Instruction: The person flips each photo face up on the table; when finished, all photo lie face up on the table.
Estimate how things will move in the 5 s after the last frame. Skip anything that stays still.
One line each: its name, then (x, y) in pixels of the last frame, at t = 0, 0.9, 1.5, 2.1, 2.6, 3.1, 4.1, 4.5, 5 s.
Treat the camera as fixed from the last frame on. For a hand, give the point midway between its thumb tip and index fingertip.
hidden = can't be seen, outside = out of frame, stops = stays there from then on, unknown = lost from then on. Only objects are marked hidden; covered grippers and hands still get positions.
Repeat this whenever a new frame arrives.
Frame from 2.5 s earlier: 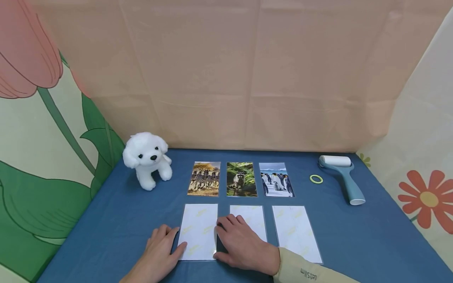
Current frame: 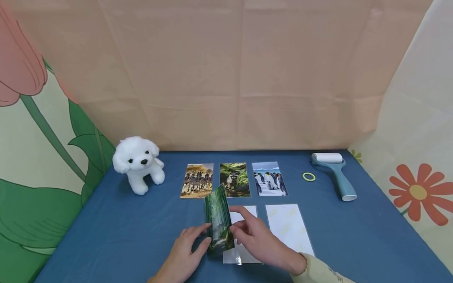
bamboo forest photo: (219, 219) (210, 218) (209, 220) (198, 228) (192, 233) stops
left hand: (210, 231) (195, 234) (193, 234) (182, 244) (176, 249) (176, 251) (203, 239) (219, 240) (222, 242)
right hand: (225, 216) (226, 224) (223, 233) (211, 240) (204, 246) (204, 251) (218, 233) (238, 231) (256, 240)

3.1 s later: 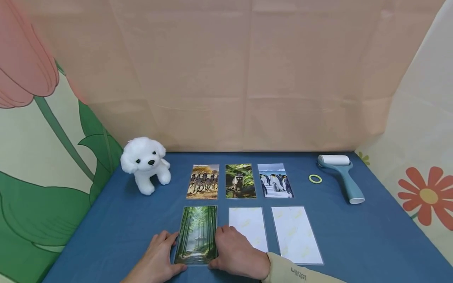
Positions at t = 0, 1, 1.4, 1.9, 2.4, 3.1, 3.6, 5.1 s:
fox in autumn woods photo: (248, 234) (248, 234) (248, 234) (248, 234) (248, 234) (247, 235) (250, 231) (275, 228)
left hand: (182, 251) (209, 240) (225, 241) (228, 243) (228, 245) (231, 243) (232, 227) (265, 241)
right hand: (210, 252) (224, 234) (244, 233) (262, 242) (261, 247) (260, 248) (257, 248) (275, 218)

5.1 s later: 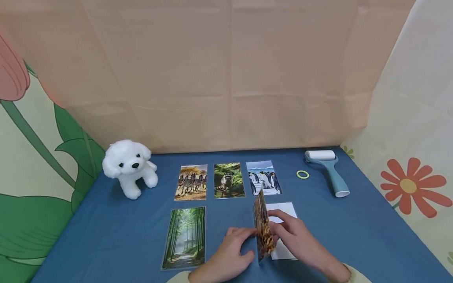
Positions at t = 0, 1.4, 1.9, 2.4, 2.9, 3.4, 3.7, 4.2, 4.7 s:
fox in autumn woods photo: (263, 226) (247, 215) (246, 218) (239, 227) (233, 232) stops
left hand: (254, 239) (229, 227) (230, 231) (224, 242) (219, 249) (218, 254) (218, 254) (228, 244) (255, 243)
right hand: (263, 216) (260, 226) (258, 232) (250, 242) (245, 248) (245, 247) (245, 248) (247, 239) (275, 231)

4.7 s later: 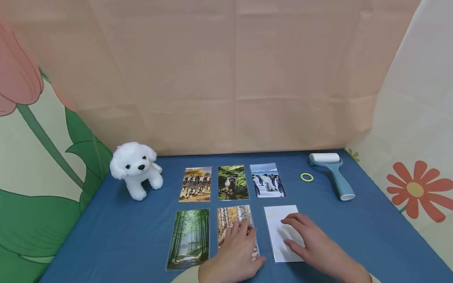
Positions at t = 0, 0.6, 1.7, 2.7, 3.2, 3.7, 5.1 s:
car at sunset photo: (288, 233) (288, 233) (288, 232) (299, 225) (306, 227) (308, 224) (289, 215)
left hand: (259, 245) (270, 245) (277, 236) (293, 216) (303, 229) (305, 237) (273, 229)
right hand: (279, 233) (299, 246) (297, 244) (297, 223) (303, 221) (309, 217) (304, 220)

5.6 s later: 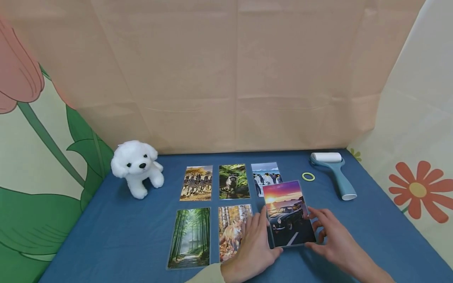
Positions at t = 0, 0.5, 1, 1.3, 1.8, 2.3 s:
car at sunset photo: (289, 215) (286, 216) (284, 221) (282, 225) stops
left hand: (272, 226) (271, 228) (271, 232) (271, 237) (270, 241) (270, 244)
right hand: (302, 228) (299, 231) (295, 236) (293, 239) (293, 242) (293, 244)

